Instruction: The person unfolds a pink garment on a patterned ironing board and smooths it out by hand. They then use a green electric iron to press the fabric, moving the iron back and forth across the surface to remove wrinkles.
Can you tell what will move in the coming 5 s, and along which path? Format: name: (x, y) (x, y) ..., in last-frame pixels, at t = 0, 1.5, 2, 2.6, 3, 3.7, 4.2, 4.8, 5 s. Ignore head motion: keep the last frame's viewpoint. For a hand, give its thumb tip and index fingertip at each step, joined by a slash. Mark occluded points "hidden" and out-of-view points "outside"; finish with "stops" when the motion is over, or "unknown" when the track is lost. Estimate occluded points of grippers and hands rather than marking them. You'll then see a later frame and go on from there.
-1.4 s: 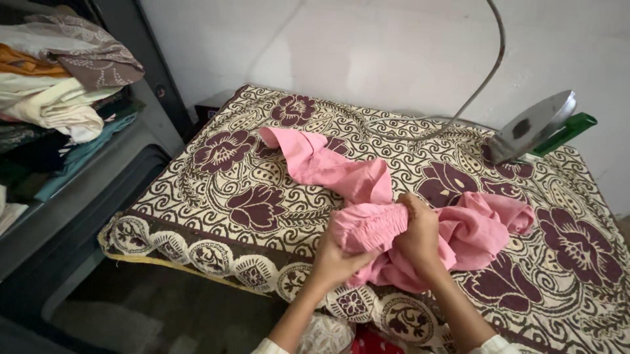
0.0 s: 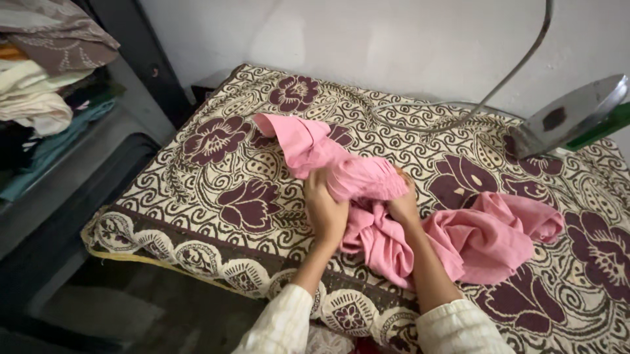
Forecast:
pink trousers: (389, 206) (380, 199) (372, 200) (382, 206) (381, 206) (374, 209) (378, 210) (379, 214) (385, 206)
left hand: (346, 188)/(331, 167) (351, 180)/(330, 161) (335, 179)/(308, 162) (352, 193)/(325, 169) (359, 183)/(341, 164) (343, 179)/(322, 163) (338, 183)/(315, 167) (347, 187)/(326, 167) (351, 190)/(330, 168)
right hand: (382, 182)/(383, 168) (366, 181)/(374, 163) (362, 197)/(364, 160) (374, 176)/(378, 162) (374, 176)/(388, 155) (359, 180)/(366, 157) (351, 194)/(356, 169) (358, 189)/(362, 175) (369, 174)/(376, 168)

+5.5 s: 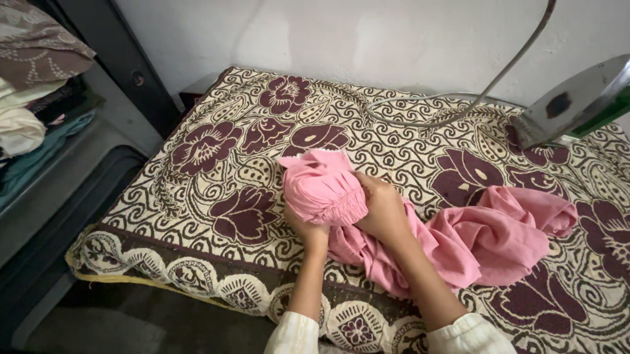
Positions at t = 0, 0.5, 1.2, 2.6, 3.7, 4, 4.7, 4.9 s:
pink trousers: (379, 231) (383, 234) (387, 233) (413, 230) (394, 231) (396, 232) (365, 177) (369, 176)
left hand: (326, 192)/(298, 178) (329, 195)/(302, 180) (332, 195)/(303, 177) (352, 223)/(367, 207) (318, 202)/(322, 197) (334, 198)/(339, 188) (306, 137)/(307, 123) (267, 145)/(258, 142)
right hand: (341, 205)/(347, 174) (345, 210)/(343, 175) (348, 205)/(355, 175) (383, 176)/(372, 174) (350, 183)/(347, 180) (353, 181)/(356, 180) (367, 83)/(357, 91) (430, 91)/(412, 88)

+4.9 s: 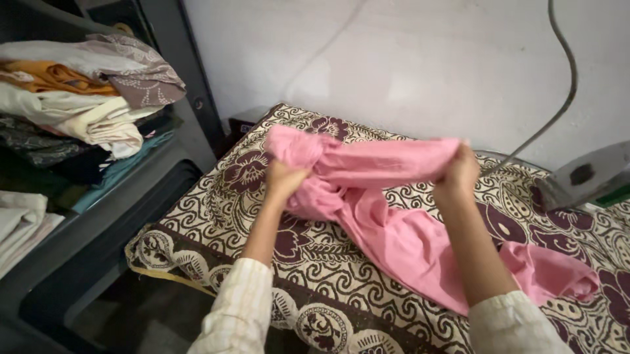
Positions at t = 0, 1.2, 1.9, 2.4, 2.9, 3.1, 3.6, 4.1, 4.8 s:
pink trousers: (399, 211) (422, 228) (445, 233) (432, 233) (434, 232) (434, 234) (433, 225) (429, 230) (430, 248)
left hand: (311, 169)/(303, 166) (291, 200)/(279, 190) (295, 189)/(309, 190) (302, 198)/(287, 181) (302, 208)/(282, 188) (301, 208)/(288, 189) (329, 201)/(305, 201) (292, 171)/(298, 168) (350, 225)/(326, 186)
right hand: (464, 142)/(448, 138) (496, 208)/(497, 202) (366, 210)/(367, 193) (413, 208)/(420, 197) (395, 216)/(402, 197) (389, 211)/(401, 193) (442, 177)/(442, 176) (435, 181)/(452, 181) (434, 300)/(442, 235)

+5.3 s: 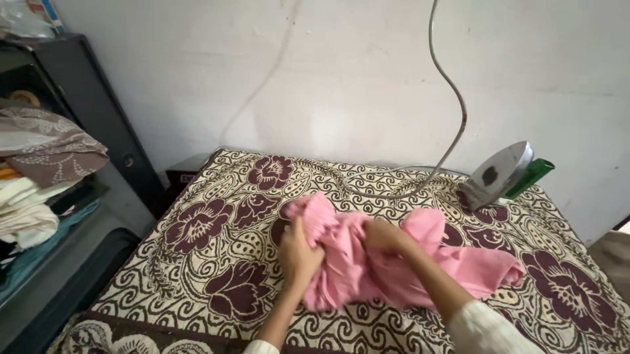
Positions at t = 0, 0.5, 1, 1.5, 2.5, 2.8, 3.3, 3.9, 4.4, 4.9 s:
pink trousers: (379, 258) (292, 230) (311, 243) (319, 250) (360, 274) (384, 271) (425, 284) (455, 284) (408, 285) (413, 272)
left hand: (320, 249)/(304, 220) (325, 240)/(301, 205) (315, 254)/(311, 221) (379, 353)/(384, 305) (319, 223)/(308, 216) (309, 224)/(294, 211) (377, 249)/(370, 238) (316, 207)/(283, 211) (266, 217)/(225, 223) (323, 201)/(309, 177)
right hand: (357, 235)/(366, 235) (307, 186)/(300, 177) (373, 215)/(361, 217) (409, 261)/(390, 225) (430, 276)/(440, 252) (504, 258)/(503, 253) (420, 270)/(424, 257) (551, 277)/(545, 261) (466, 259)/(456, 247) (536, 246)/(537, 251)

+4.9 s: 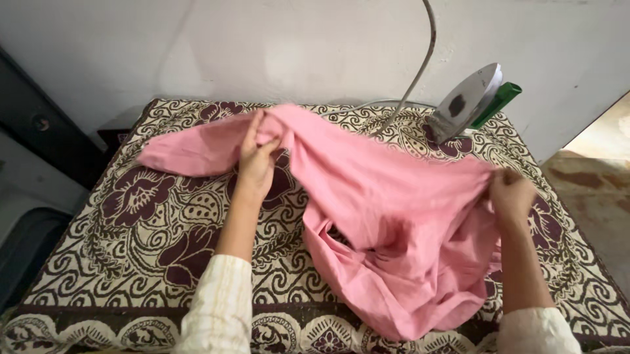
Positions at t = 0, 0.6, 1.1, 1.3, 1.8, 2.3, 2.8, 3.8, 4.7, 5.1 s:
pink trousers: (379, 206) (381, 217) (372, 227) (378, 227) (370, 231) (370, 233) (369, 234) (380, 233) (383, 221) (388, 218)
left hand: (281, 139)/(263, 111) (321, 250)/(329, 231) (277, 279)/(252, 246) (291, 267)/(286, 212) (248, 237)/(233, 224) (356, 241)/(355, 232) (329, 195)/(340, 182) (301, 205)/(287, 201) (223, 161)/(222, 164) (258, 174)/(251, 179)
right hand: (496, 171)/(496, 176) (414, 208)/(413, 187) (390, 250)/(390, 255) (403, 246)/(402, 237) (401, 253)/(406, 244) (402, 256)/(396, 246) (414, 229)/(419, 226) (480, 199)/(477, 192) (417, 220)/(409, 207) (420, 220)/(414, 212)

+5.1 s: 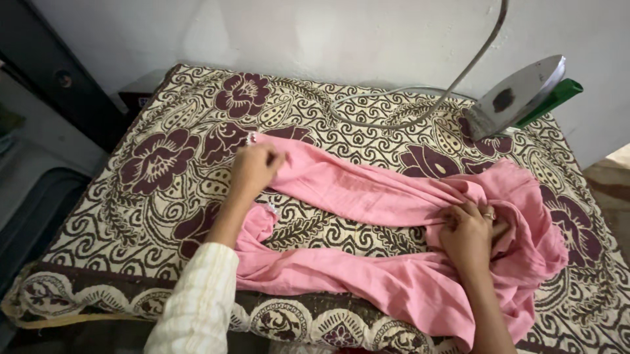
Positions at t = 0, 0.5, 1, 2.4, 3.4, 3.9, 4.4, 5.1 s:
pink trousers: (418, 218) (423, 221) (423, 208) (386, 221) (385, 223) (384, 223) (390, 216) (376, 204)
left hand: (285, 157)/(277, 162) (303, 176)/(290, 163) (265, 106)/(273, 101) (170, 164)/(170, 165) (363, 202)/(358, 170) (381, 174)/(380, 147) (262, 121)/(263, 124) (373, 277)/(404, 274)
right hand: (451, 224)/(446, 214) (463, 214)/(471, 198) (513, 197)/(512, 183) (393, 269)/(379, 249) (414, 218)/(413, 205) (526, 210)/(534, 199) (520, 209)/(536, 196) (525, 187)/(532, 191)

